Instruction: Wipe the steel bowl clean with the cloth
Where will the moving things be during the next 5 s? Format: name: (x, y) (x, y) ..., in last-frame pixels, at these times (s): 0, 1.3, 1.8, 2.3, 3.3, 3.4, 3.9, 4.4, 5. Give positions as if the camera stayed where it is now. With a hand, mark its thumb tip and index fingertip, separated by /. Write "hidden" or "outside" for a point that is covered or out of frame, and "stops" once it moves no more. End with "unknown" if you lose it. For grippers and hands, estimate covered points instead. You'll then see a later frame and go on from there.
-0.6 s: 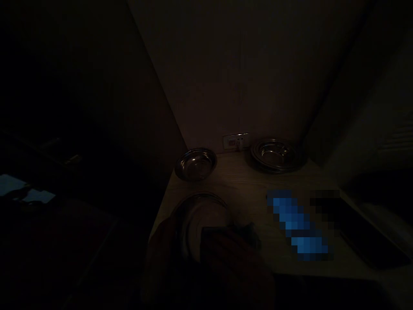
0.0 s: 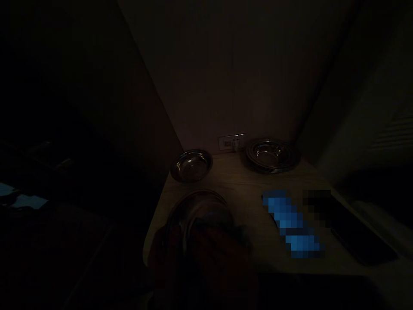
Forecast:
large steel bowl: (199, 228) (199, 225) (200, 227) (200, 232) (202, 236) (202, 234) (195, 227) stops
dark cloth: (218, 239) (222, 216) (223, 217) (222, 224) (232, 237) (233, 236) (218, 232) (216, 224) (213, 235)
left hand: (175, 226)/(175, 226) (176, 232)/(174, 231) (178, 231)/(176, 228) (177, 235)/(176, 235) (166, 221)/(168, 219) (166, 221)/(169, 219) (173, 226)/(173, 231) (173, 235)/(172, 234) (179, 237)/(173, 235)
right hand: (209, 237)/(196, 224) (202, 229)/(189, 217) (204, 226)/(191, 214) (204, 228)/(192, 215) (227, 256)/(213, 246) (228, 253)/(213, 243) (210, 239)/(197, 227) (206, 237)/(193, 224) (200, 227)/(186, 217)

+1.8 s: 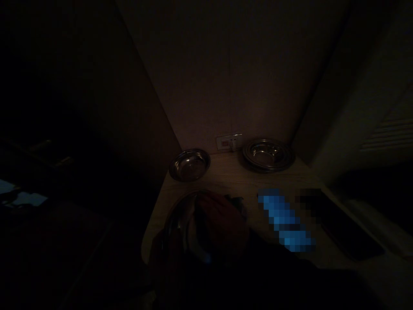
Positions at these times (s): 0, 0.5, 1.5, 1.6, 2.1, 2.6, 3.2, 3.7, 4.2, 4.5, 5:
large steel bowl: (196, 227) (197, 233) (198, 237) (198, 234) (191, 228) stops
dark cloth: (218, 217) (218, 224) (227, 237) (227, 236) (214, 232) (212, 224) (208, 235) (207, 226) (207, 226) (212, 225) (222, 227)
left hand: (175, 231)/(173, 228) (174, 235)/(173, 235) (164, 222)/(166, 219) (164, 221)/(166, 220) (170, 226)/(170, 231) (170, 235)/(169, 234) (176, 237)/(170, 235) (180, 236)/(173, 231) (173, 234)/(173, 236) (173, 234)/(173, 234) (169, 233)/(170, 234)
right hand: (200, 226)/(188, 214) (200, 228)/(189, 216) (221, 255)/(208, 245) (222, 252)/(209, 243) (205, 238)/(193, 227) (202, 237)/(189, 224) (196, 227)/(183, 217) (188, 232)/(177, 223) (195, 231)/(182, 221) (205, 234)/(192, 220) (210, 230)/(197, 218)

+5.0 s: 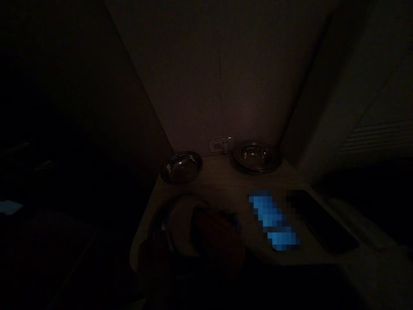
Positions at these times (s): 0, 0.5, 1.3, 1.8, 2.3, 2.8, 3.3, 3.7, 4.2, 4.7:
dark cloth: (213, 228) (204, 222) (207, 224) (219, 232) (207, 222) (211, 220) (224, 238) (223, 238) (207, 225) (212, 244)
left hand: (160, 236)/(161, 237) (160, 234)/(162, 236) (161, 232)/(163, 236) (161, 231)/(163, 231) (165, 228)/(164, 230) (164, 227)/(164, 229) (165, 225)/(166, 227) stops
right hand: (200, 232)/(188, 220) (194, 225)/(183, 211) (198, 224)/(187, 213) (207, 223)/(195, 209) (210, 220)/(197, 206) (210, 221)/(198, 208) (216, 234)/(202, 218) (216, 235)/(202, 218) (201, 231)/(190, 216) (196, 252)/(185, 242)

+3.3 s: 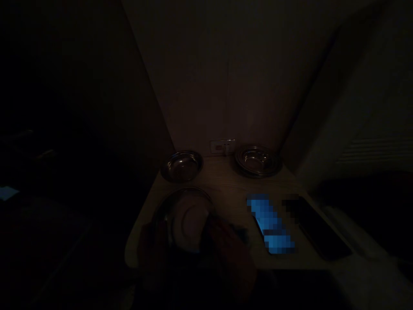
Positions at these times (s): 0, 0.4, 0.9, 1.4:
dark cloth: (221, 238) (219, 238) (204, 223) (209, 243)
right hand: (213, 234)/(200, 217) (213, 234)/(200, 217) (198, 229)/(188, 214) (192, 250)/(182, 239)

